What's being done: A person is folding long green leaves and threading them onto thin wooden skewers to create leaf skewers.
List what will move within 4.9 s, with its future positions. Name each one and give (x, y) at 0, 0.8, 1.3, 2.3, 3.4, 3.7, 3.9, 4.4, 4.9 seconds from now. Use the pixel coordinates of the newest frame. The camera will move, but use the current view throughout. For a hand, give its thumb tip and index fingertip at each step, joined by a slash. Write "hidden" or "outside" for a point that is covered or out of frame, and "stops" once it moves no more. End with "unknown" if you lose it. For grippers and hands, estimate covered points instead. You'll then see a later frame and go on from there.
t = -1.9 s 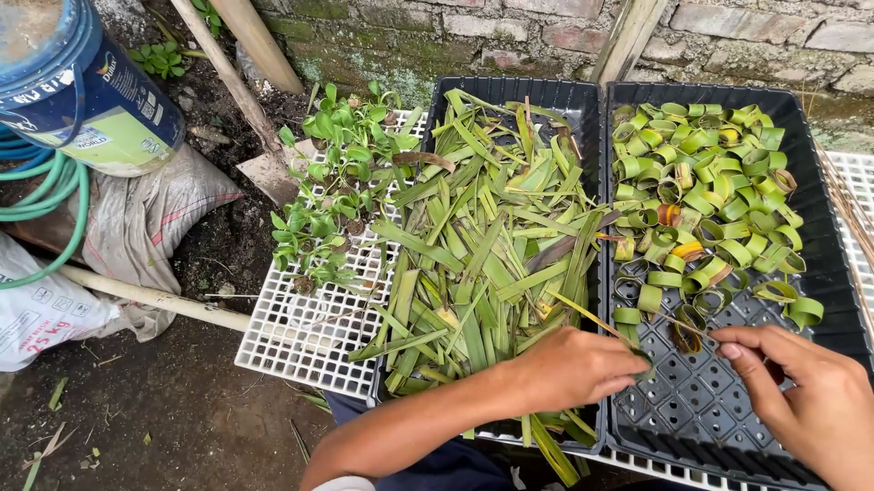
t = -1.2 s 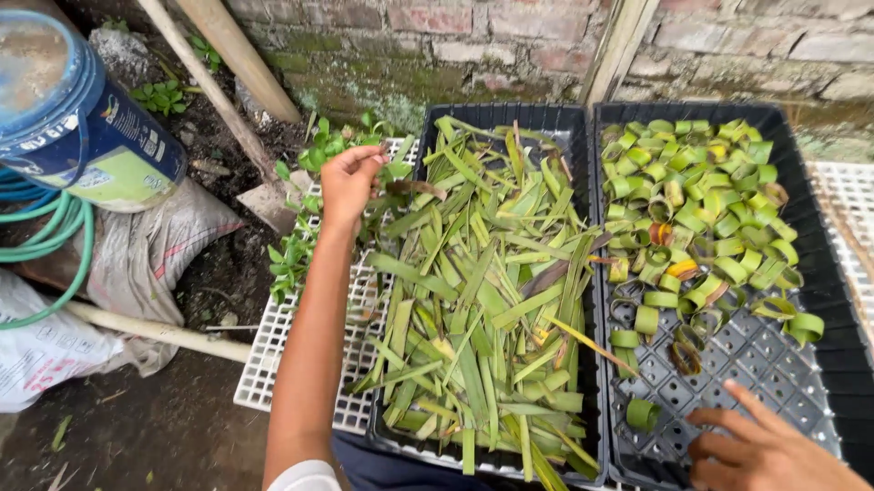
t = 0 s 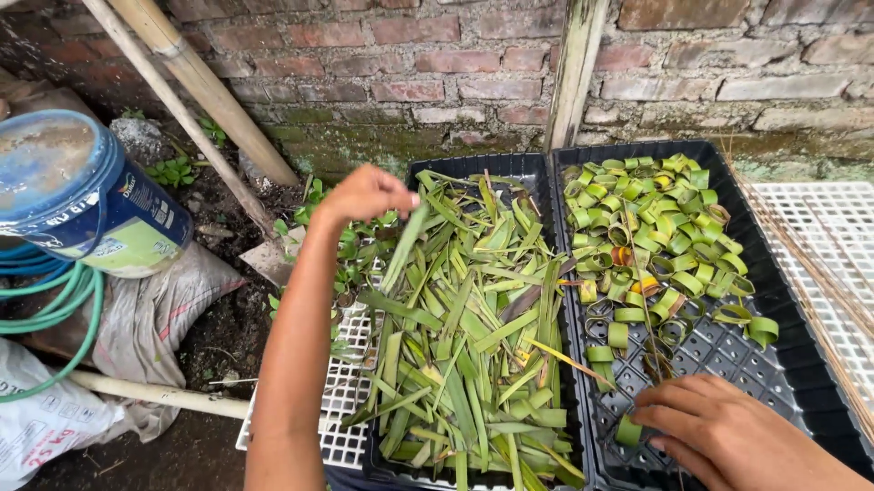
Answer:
pale green leaf strip: (404, 248) (404, 296) stops
dry brown leaf strip: hidden (406, 226) (465, 305) stops
green leaf strip: hidden hidden (424, 204) (537, 309) (564, 341) (564, 339) (564, 339) (565, 342) (566, 318)
left hand: (421, 200)/(409, 214) (385, 203)/(387, 210) (429, 184)/(425, 192) (532, 297)/(526, 291) (550, 327)/(562, 333) (547, 324)/(558, 331) (548, 325)/(557, 331) (552, 333)/(554, 333) (542, 326)/(534, 313)
right hand: (650, 445)/(624, 422) (699, 451)/(679, 422) (668, 443)/(646, 420) (552, 348)/(537, 351) (564, 357)/(565, 293) (576, 349)/(569, 292) (572, 355)/(570, 294) (571, 354)/(570, 301) (576, 333)/(592, 304)

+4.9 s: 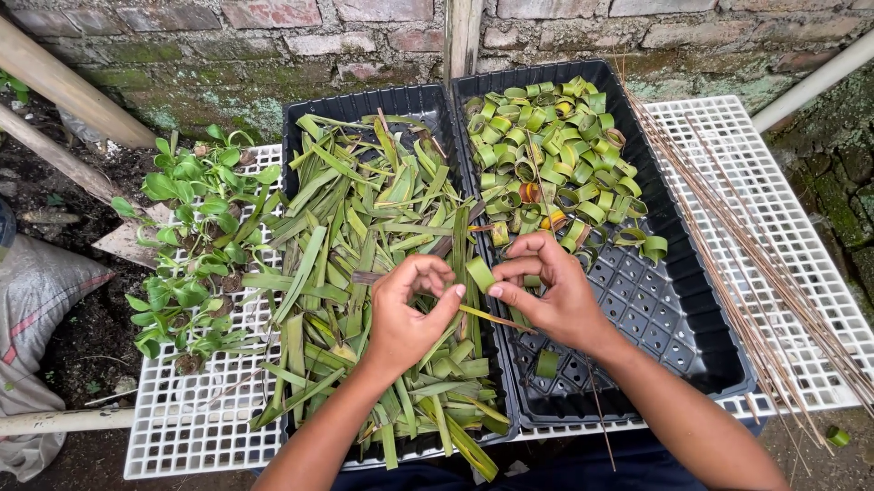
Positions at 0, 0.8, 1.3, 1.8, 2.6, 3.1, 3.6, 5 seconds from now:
thin wooden skewer: (550, 225) (550, 225) (577, 296) (677, 284) (609, 324) (594, 308) (590, 313) (586, 269)
green leaf strip: (481, 274) (432, 257) (444, 259) (453, 262) (446, 263) (453, 267) (462, 274) (462, 287)
left hand: (457, 287)/(447, 275) (438, 272)/(439, 259) (450, 274)/(452, 263) (456, 276)/(458, 259) (445, 280)/(445, 261) (447, 281)/(460, 270) (448, 284)/(462, 279) (454, 297)/(463, 293)
right hand: (492, 288)/(506, 254) (612, 399)/(574, 405) (602, 427)/(590, 429) (591, 390)/(578, 379) (474, 278)/(464, 277) (478, 282)/(474, 283) (476, 285)/(474, 294) (467, 290)/(462, 294)

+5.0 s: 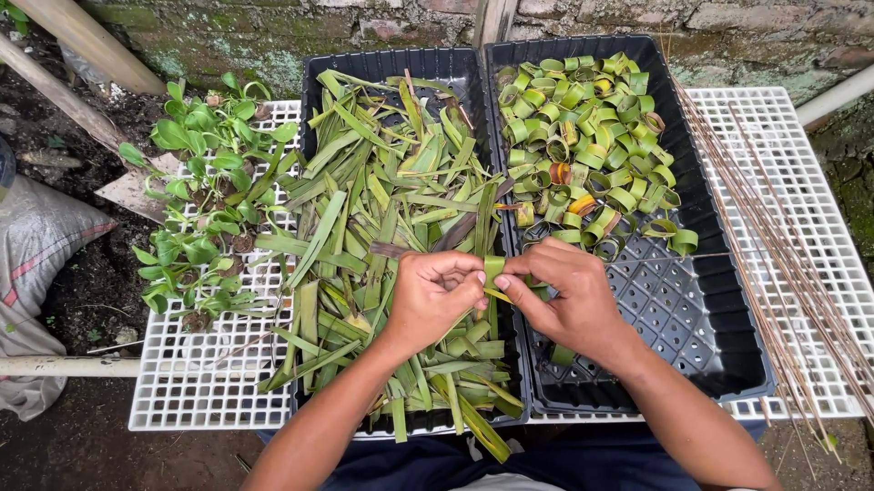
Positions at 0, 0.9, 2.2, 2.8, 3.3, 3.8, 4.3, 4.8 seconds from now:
thin wooden skewer: (631, 262) (631, 270) (617, 272) (642, 305) (670, 312) (666, 319) (646, 255) (626, 194)
green leaf strip: (494, 270) (499, 265) (441, 232) (543, 288) (591, 280) (609, 273) stops
left hand: (484, 279)/(493, 276) (488, 278)/(498, 268) (443, 246)/(452, 238) (522, 315)/(541, 299) (460, 309)/(478, 302) (482, 400)/(501, 370) (461, 141)/(455, 102) (415, 224)/(414, 210)
right hand: (501, 274)/(495, 277) (516, 266)/(512, 272) (575, 275)/(556, 271) (569, 301)/(561, 293) (583, 305)/(594, 289) (579, 323)/(593, 303) (547, 378)/(592, 394) (589, 396)/(607, 386)

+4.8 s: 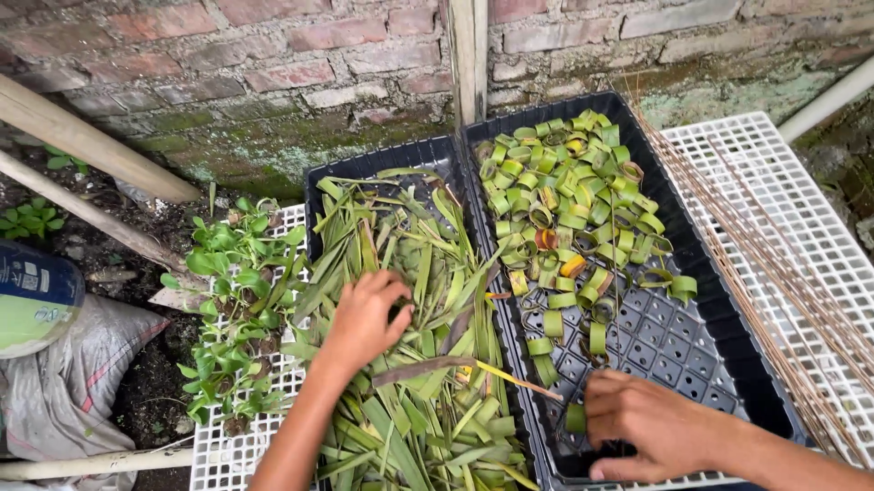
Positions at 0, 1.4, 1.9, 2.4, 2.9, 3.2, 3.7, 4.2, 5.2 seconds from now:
light green leaf strip: hidden hidden hidden (290, 279) (407, 315) (388, 339) stops
green leaf strip: hidden hidden hidden hidden hidden hidden hidden (287, 241) (506, 365)
left hand: (410, 309)/(409, 295) (425, 331)/(424, 296) (285, 287)/(278, 271) (182, 323)/(177, 311) (328, 345)/(336, 338) (308, 409)/(315, 395) (280, 261)/(296, 242) (274, 189)/(266, 182) (525, 339)/(521, 307)
right hand: (584, 475)/(608, 456) (405, 256)/(403, 238) (418, 264)/(404, 241) (419, 262)/(405, 238) (528, 441)/(490, 370) (637, 414)/(609, 386) (612, 356)/(598, 344) (586, 361)/(575, 349) (513, 402)/(525, 391)

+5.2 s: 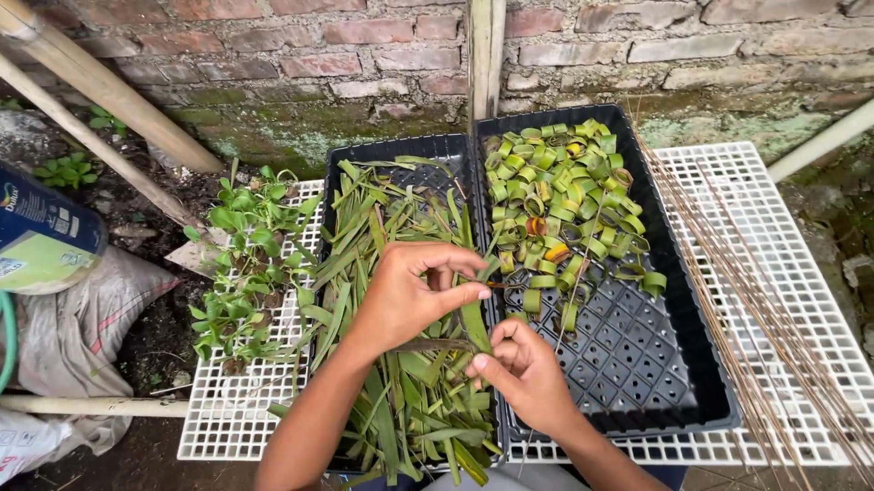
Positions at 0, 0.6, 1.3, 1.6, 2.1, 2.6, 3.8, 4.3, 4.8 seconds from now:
thin wooden skewer: (567, 311) (567, 311) (567, 311) (567, 311) (567, 311) (567, 311) (567, 311) (567, 311) (589, 321)
green leaf strip: (474, 321) (458, 342) (468, 325) (475, 332) (495, 339) (488, 341) (486, 318) (465, 307) (459, 304)
left hand: (488, 293)/(488, 267) (451, 305)/(448, 294) (461, 316)/(465, 301) (460, 318)/(473, 308) (476, 337)/(494, 333) (470, 326)/(486, 329) (483, 327)/(487, 320) (465, 320)/(468, 314) (461, 318)/(461, 306)
right hand: (478, 359)/(490, 351) (484, 425)/(481, 343) (483, 352)/(478, 348) (479, 348)/(498, 297) (495, 345)/(513, 289) (493, 356)/(505, 308) (491, 335)/(507, 321) (518, 450)/(518, 445) (489, 329)/(486, 331)

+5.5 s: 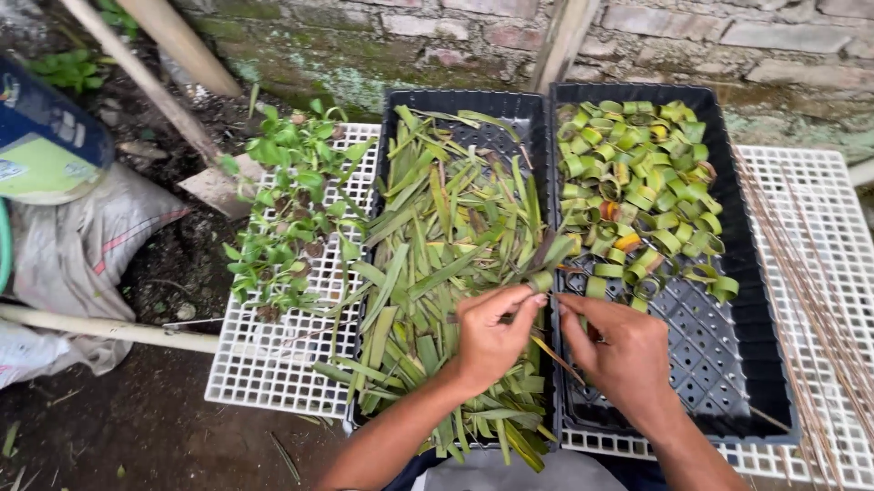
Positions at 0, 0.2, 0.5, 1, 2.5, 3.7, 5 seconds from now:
thin wooden skewer: (676, 371) (662, 376) (648, 387) (625, 401) (701, 323) (713, 351) hidden
green leaf strip: (541, 281) (541, 282) (544, 283) (552, 276) (551, 298) (523, 306) (592, 398)
left hand: (537, 299)/(543, 289) (532, 300)/(540, 283) (533, 301)/(541, 291) (535, 298)/(544, 289) (542, 305)/(551, 305) (528, 322)/(534, 322) (452, 321)/(463, 283)
right hand: (562, 312)/(559, 295) (558, 309)/(554, 296) (557, 309)/(554, 296) (558, 304)/(555, 290) (571, 308)/(565, 303) (610, 329)/(588, 322) (653, 411)/(626, 425)

